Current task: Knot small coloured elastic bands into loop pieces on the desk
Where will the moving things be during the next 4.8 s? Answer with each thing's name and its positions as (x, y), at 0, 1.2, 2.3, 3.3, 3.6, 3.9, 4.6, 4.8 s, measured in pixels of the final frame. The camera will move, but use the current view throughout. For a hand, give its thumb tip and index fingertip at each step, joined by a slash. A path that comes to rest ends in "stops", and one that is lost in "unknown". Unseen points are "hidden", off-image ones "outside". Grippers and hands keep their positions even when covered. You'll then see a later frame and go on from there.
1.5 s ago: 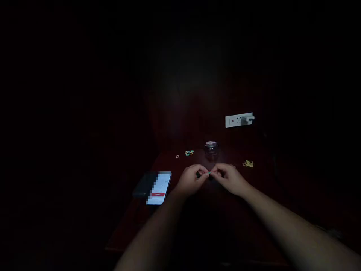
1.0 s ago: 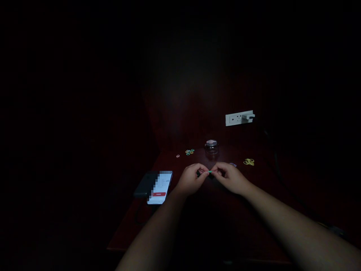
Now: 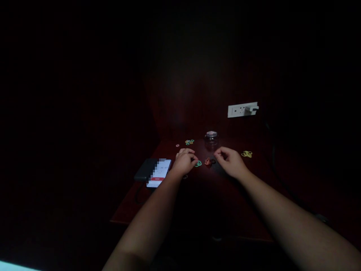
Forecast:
pink elastic band: (178, 145) hidden (193, 144) (213, 171) stops
left hand: (198, 161)/(197, 161) (179, 149)/(178, 149) (194, 145)/(194, 144) (216, 175)/(214, 170) (215, 175)/(214, 172) (215, 175)/(214, 171) (214, 173)/(212, 171) (214, 172)/(212, 169)
right hand: (215, 154)/(215, 158) (206, 184)/(212, 187) (206, 175)/(210, 178) (213, 171)/(215, 173) (213, 172)/(215, 175) (214, 171)/(215, 172) stops

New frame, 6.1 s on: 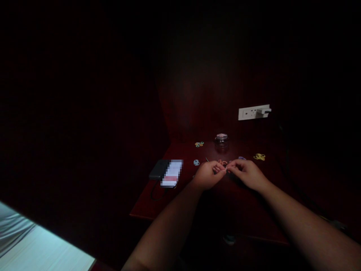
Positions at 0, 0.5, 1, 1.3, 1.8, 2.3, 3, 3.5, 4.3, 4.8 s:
pink elastic band: (227, 169) (226, 169) (224, 169) (225, 168) (226, 169) (226, 169) (228, 169) (226, 169) (223, 178) (224, 178)
left hand: (226, 172)/(225, 171) (224, 169)/(223, 169) (224, 169)/(222, 167) (224, 169)/(223, 167) (225, 169)/(224, 169) (226, 172)/(225, 169) (228, 174)/(226, 173) (225, 170)/(224, 169) (219, 177)/(220, 178) (221, 178)/(222, 178)
right hand: (228, 168)/(227, 170) (227, 170)/(226, 171) (227, 170)/(227, 170) (227, 170)/(227, 169) (226, 170)/(226, 172) (226, 170)/(226, 172) (229, 166)/(230, 169) (227, 170)/(228, 172) (228, 182)/(229, 184) (227, 181)/(229, 183)

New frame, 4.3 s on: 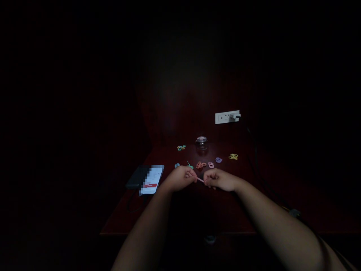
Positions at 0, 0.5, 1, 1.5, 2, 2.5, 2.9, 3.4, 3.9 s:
pink elastic band: (201, 180) (201, 180) (204, 181) (201, 173) (202, 173) (201, 172) (203, 173) (204, 171) (203, 174)
left hand: (197, 179)/(198, 180) (199, 180)/(200, 181) (201, 181)/(203, 182) (200, 173)/(200, 174) (202, 175)/(202, 174) (201, 173)/(201, 175) (202, 174)/(202, 172) (202, 173)/(202, 175) (202, 173)/(202, 171)
right hand: (204, 184)/(206, 186) (204, 183)/(206, 185) (203, 181)/(206, 183) (203, 174)/(206, 178) (203, 170)/(206, 174) (202, 173)/(204, 174) (203, 174)/(204, 174) (206, 167)/(207, 169) (202, 176)/(205, 176)

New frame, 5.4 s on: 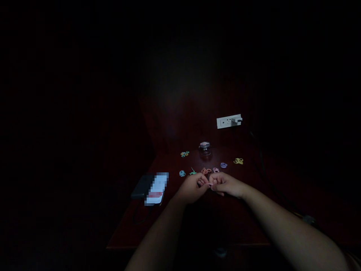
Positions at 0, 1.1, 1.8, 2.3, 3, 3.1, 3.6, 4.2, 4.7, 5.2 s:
left hand: (208, 185)/(208, 184) (212, 195)/(211, 194) (210, 187)/(208, 186) (212, 185)/(208, 185) (210, 183)/(209, 183) (209, 182)/(208, 182) (210, 184)/(210, 182) (211, 184)/(208, 183) (210, 183)/(208, 182) (211, 185)/(211, 184)
right hand: (210, 189)/(214, 187) (211, 189)/(213, 188) (212, 188)/(214, 188) (210, 187)/(214, 187) (210, 184)/(213, 184) (210, 184)/(212, 183) (209, 183)/(213, 182) (210, 179)/(212, 181) (210, 182)/(212, 181) (211, 177)/(213, 179)

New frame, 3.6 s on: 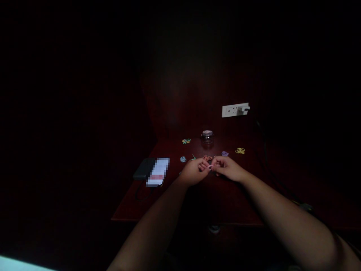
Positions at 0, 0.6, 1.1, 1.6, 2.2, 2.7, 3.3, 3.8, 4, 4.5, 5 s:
left hand: (211, 170)/(210, 168) (212, 169)/(208, 169) (211, 168)/(208, 168) (211, 170)/(211, 170) (214, 173)/(214, 173) (213, 172)/(212, 173) (211, 168)/(209, 167) (208, 165)/(210, 165) stops
right hand: (210, 168)/(213, 168) (211, 165)/(213, 167) (211, 167)/(212, 167) (212, 164)/(214, 165) (215, 158)/(217, 161) (213, 163)/(215, 165) (213, 166)/(215, 168) (212, 169)/(213, 171) (212, 170)/(213, 171) (212, 168)/(214, 170) (213, 163)/(214, 165)

